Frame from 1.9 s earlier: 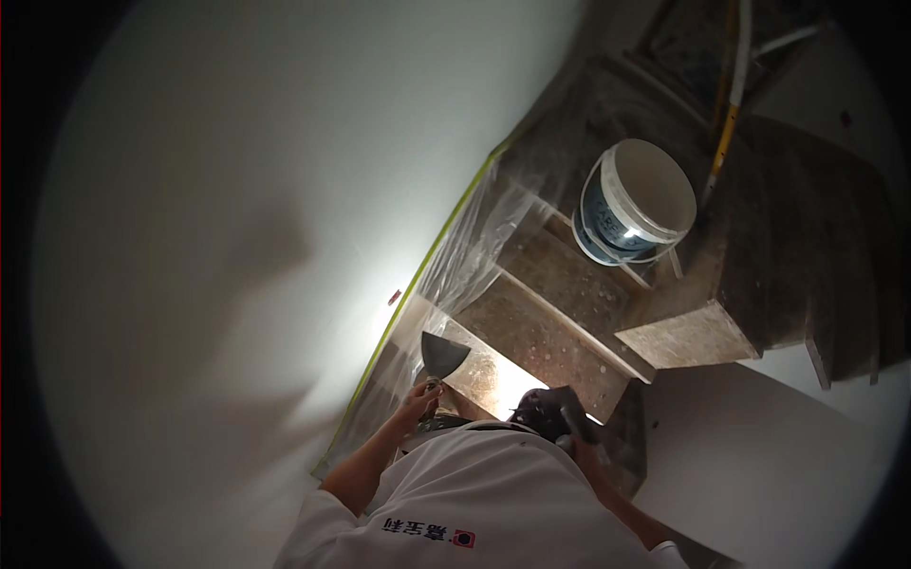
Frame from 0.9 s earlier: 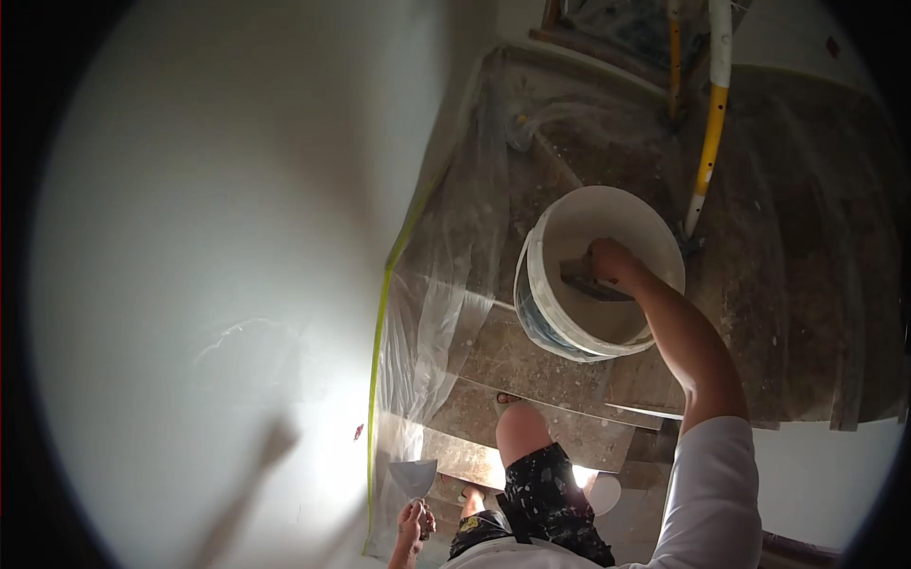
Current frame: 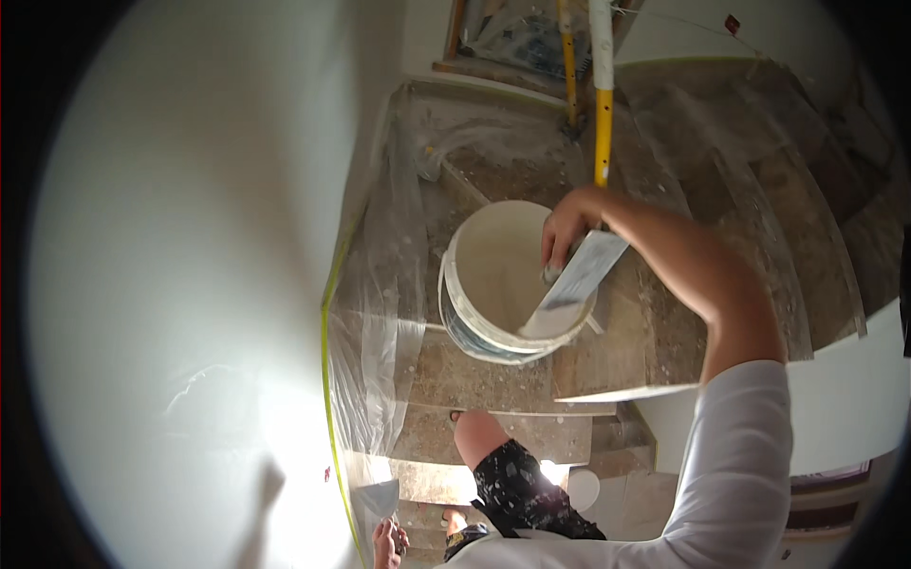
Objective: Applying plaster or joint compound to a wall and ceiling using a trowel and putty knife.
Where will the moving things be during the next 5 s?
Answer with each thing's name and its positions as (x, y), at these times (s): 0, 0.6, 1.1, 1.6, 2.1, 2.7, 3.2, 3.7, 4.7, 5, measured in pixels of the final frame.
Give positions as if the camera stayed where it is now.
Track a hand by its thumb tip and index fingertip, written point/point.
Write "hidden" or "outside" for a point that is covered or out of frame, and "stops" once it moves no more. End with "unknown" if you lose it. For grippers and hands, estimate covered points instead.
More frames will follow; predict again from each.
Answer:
wide metal putty knife: (380, 508) (363, 506) (371, 481) (331, 545) (346, 544) (384, 563) outside outside outside outside
rectangular plastering trowel: (574, 286) (586, 244) (557, 304) (372, 422) (381, 503) (429, 555) (442, 530) (423, 472) (421, 538) outside
left hand: (386, 518)/(394, 522) (366, 522)/(375, 524) (361, 513)/(374, 511) (318, 563)/(342, 558) outside/(320, 560) outside outside outside outside outside
right hand: (555, 268)/(543, 269) (600, 252)/(610, 237) (564, 320)/(542, 283) (380, 452)/(371, 416) (379, 507)/(364, 509) (420, 555)/(421, 564) (428, 533)/(433, 534) (410, 472)/(416, 474) (405, 542)/(410, 538) outside

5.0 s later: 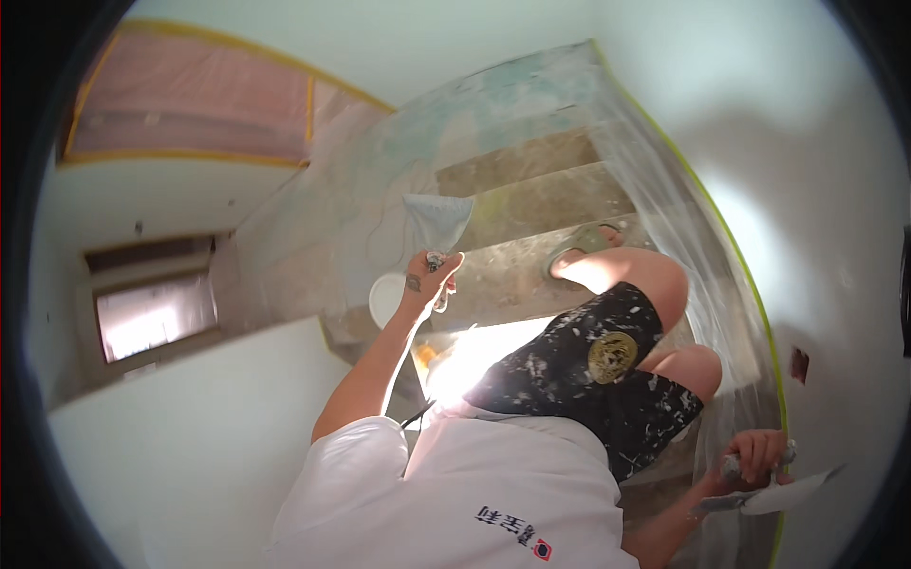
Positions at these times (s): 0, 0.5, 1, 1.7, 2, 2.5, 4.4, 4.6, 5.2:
wide metal putty knife: (438, 232) (412, 326) (429, 336) (398, 282) (422, 304) (434, 296) (704, 175) (719, 189) (691, 202)
rectangular plastering trowel: (769, 492) (776, 452) (770, 425) (768, 404) (784, 388) (781, 396) (789, 567) outside (820, 467)
portable work light: (438, 364) (422, 385) (443, 378) (433, 283) (459, 295) (463, 302) hidden hidden hidden
left hand: (462, 257)/(450, 268) (419, 338)/(425, 340) (436, 349)/(435, 354) (419, 289)/(421, 294) (427, 296)/(432, 299) (442, 299)/(437, 310) (696, 202)/(675, 204) (705, 215)/(685, 220) (683, 230)/(664, 237)
right hand: (788, 472)/(775, 461) (796, 428)/(778, 421) (786, 400)/(765, 399) (785, 380)/(760, 383) (805, 375)/(775, 374) (802, 382)/(774, 378) outside outside (809, 464)/(803, 471)

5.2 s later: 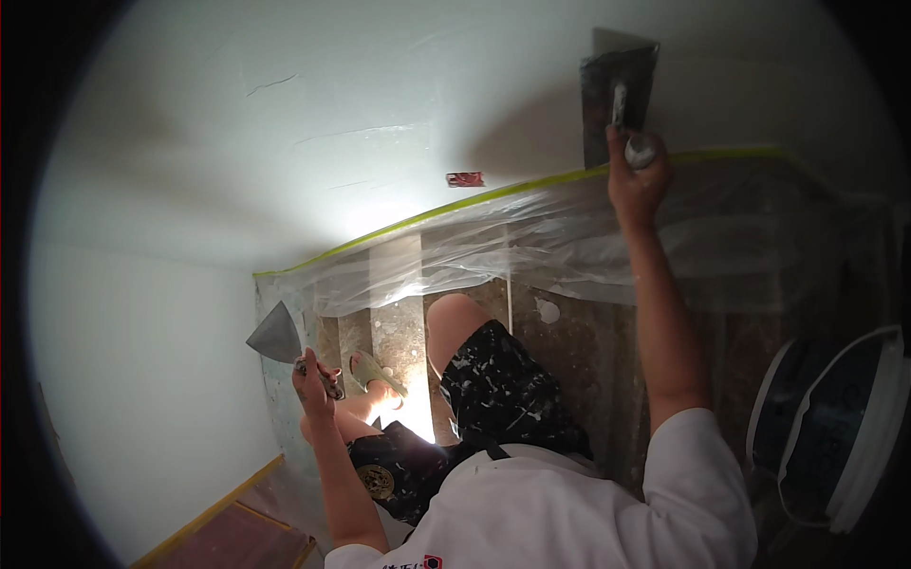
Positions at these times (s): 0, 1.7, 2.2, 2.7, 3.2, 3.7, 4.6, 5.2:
wide metal putty knife: (283, 341) (469, 306) (388, 320) (393, 320) (401, 311) (406, 316) (409, 303) (448, 280)
rectangular plastering trowel: (618, 105) (528, 288) (590, 356) (587, 371) (578, 356) (554, 331) (570, 302) (545, 280)
left hand: (306, 350)/(314, 365) (436, 341)/(450, 357) (373, 353)/(389, 360) (380, 349)/(394, 357) (387, 340)/(401, 349) (392, 343)/(404, 356) (398, 336)/(411, 340) (438, 317)/(445, 337)
right hand: (609, 132)/(625, 138) (527, 283)/(542, 273) (583, 341)/(608, 341) (583, 360)/(604, 362) (576, 347)/(596, 352) (557, 335)/(577, 333) (580, 296)/(577, 307) (548, 320)/(559, 305)

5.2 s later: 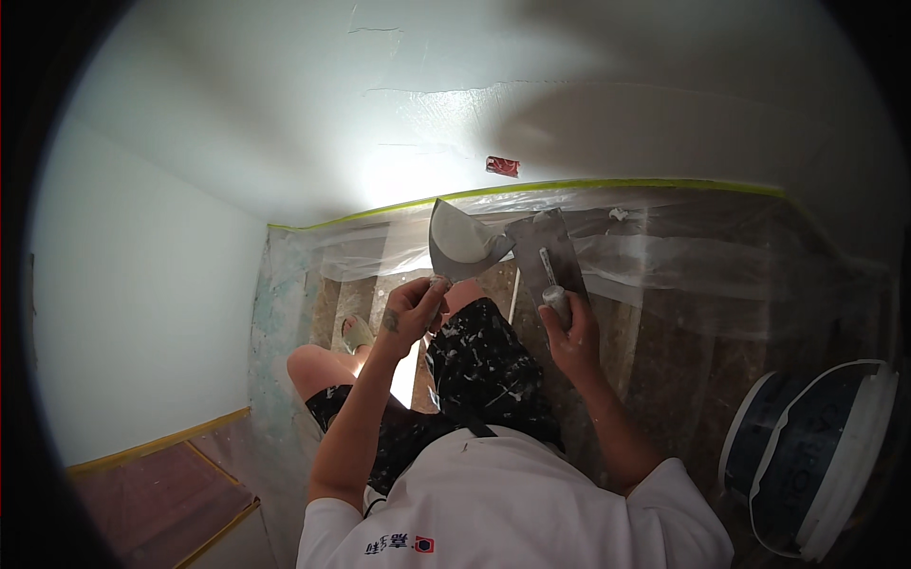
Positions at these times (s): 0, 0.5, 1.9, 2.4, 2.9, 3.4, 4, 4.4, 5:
wide metal putty knife: (460, 250) (466, 236) (436, 257) (481, 297) (451, 221) (465, 297) (364, 249) (373, 255) (378, 250)
rectangular plastering trowel: (549, 270) (560, 273) (615, 306) (540, 318) (572, 274) (527, 311) (780, 228) (790, 205) (795, 159)
left hand: (443, 282)/(445, 304) (450, 266)/(453, 276) (412, 281)/(424, 294) (451, 314)/(462, 332) (438, 268)/(442, 268) (426, 287)/(437, 266) (361, 279)/(355, 278) (366, 284)/(360, 282) (371, 275)/(366, 275)
right hand: (546, 308)/(558, 297) (547, 318)/(566, 299) (660, 310)/(631, 304) (586, 304)/(558, 320) (580, 317)/(561, 332) (510, 345)/(502, 315) (757, 242)/(768, 224) (777, 225)/(788, 209) (787, 186)/(794, 174)

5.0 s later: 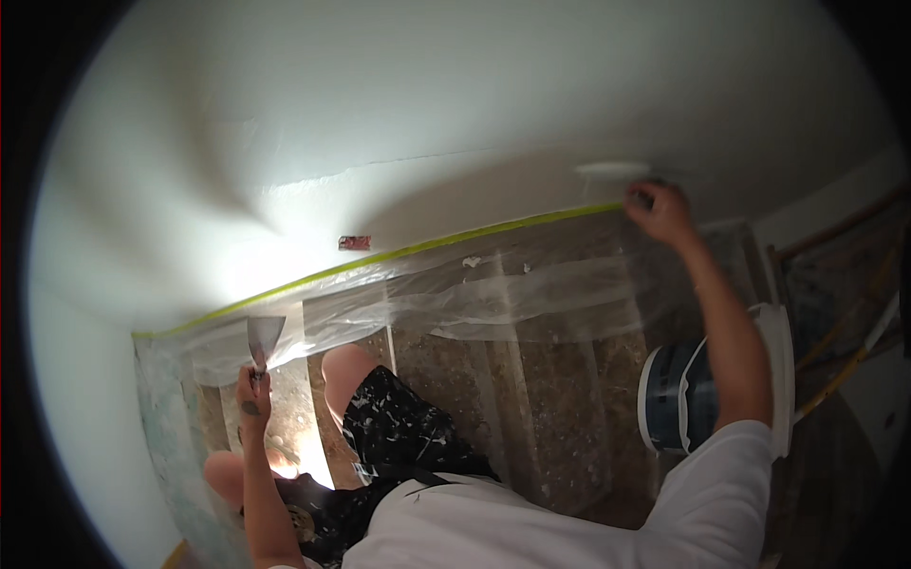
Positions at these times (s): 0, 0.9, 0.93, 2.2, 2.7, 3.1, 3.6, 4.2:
wide metal putty knife: (263, 346) (269, 333) (269, 331) (237, 330) (237, 328) (236, 326) (233, 332) (245, 345)
rectangular plastering trowel: (635, 181) (614, 146) (594, 162) (473, 237) (475, 190) (451, 236) (444, 239) (437, 221)
left hand: (264, 373)/(259, 374) (268, 365)/(261, 366) (267, 364)/(261, 364) (249, 363)/(249, 364) (249, 364)/(248, 362) (249, 361)/(249, 362) (248, 367)/(248, 368) (253, 384)/(260, 381)
right hand: (629, 205)/(634, 193) (598, 193)/(602, 181) (590, 200)/(595, 189) (469, 261)/(481, 249) (465, 228)/(478, 206) (445, 259)/(459, 247) (435, 262)/(446, 247) (460, 280)/(463, 258)

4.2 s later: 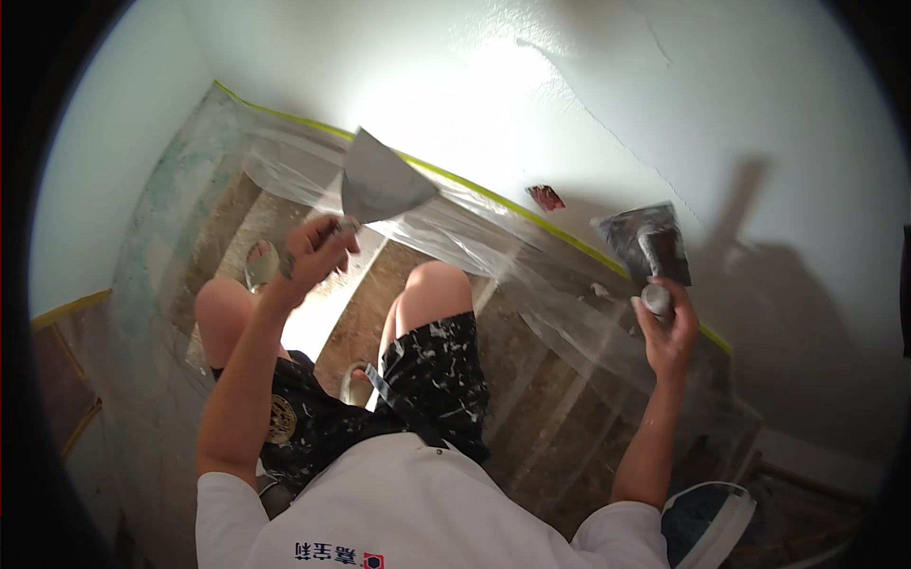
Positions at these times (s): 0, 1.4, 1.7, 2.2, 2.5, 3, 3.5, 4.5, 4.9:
wide metal putty knife: (374, 191) (431, 244) (418, 246) (310, 172) (261, 151) (261, 152) (248, 169) (264, 153) (269, 152)
rectangular plastering trowel: (648, 252) (523, 358) (477, 346) (416, 320) (435, 218) (457, 195) (398, 166) (452, 175) (390, 153)
left hand: (350, 234)/(356, 236) (404, 287)/(407, 281) (391, 283)/(394, 260) (299, 222)/(300, 211) (256, 195)/(264, 193) (257, 195)/(266, 189) (245, 211)/(253, 205) (254, 199)/(270, 192) (261, 196)/(278, 191)
right hand: (625, 309)/(641, 296) (535, 313)/(525, 298) (510, 322)/(499, 306) (432, 305)/(423, 289) (429, 222)/(429, 232) (463, 197)/(456, 207) (402, 165)/(397, 175) (449, 176)/(441, 187) (394, 159)/(389, 169)

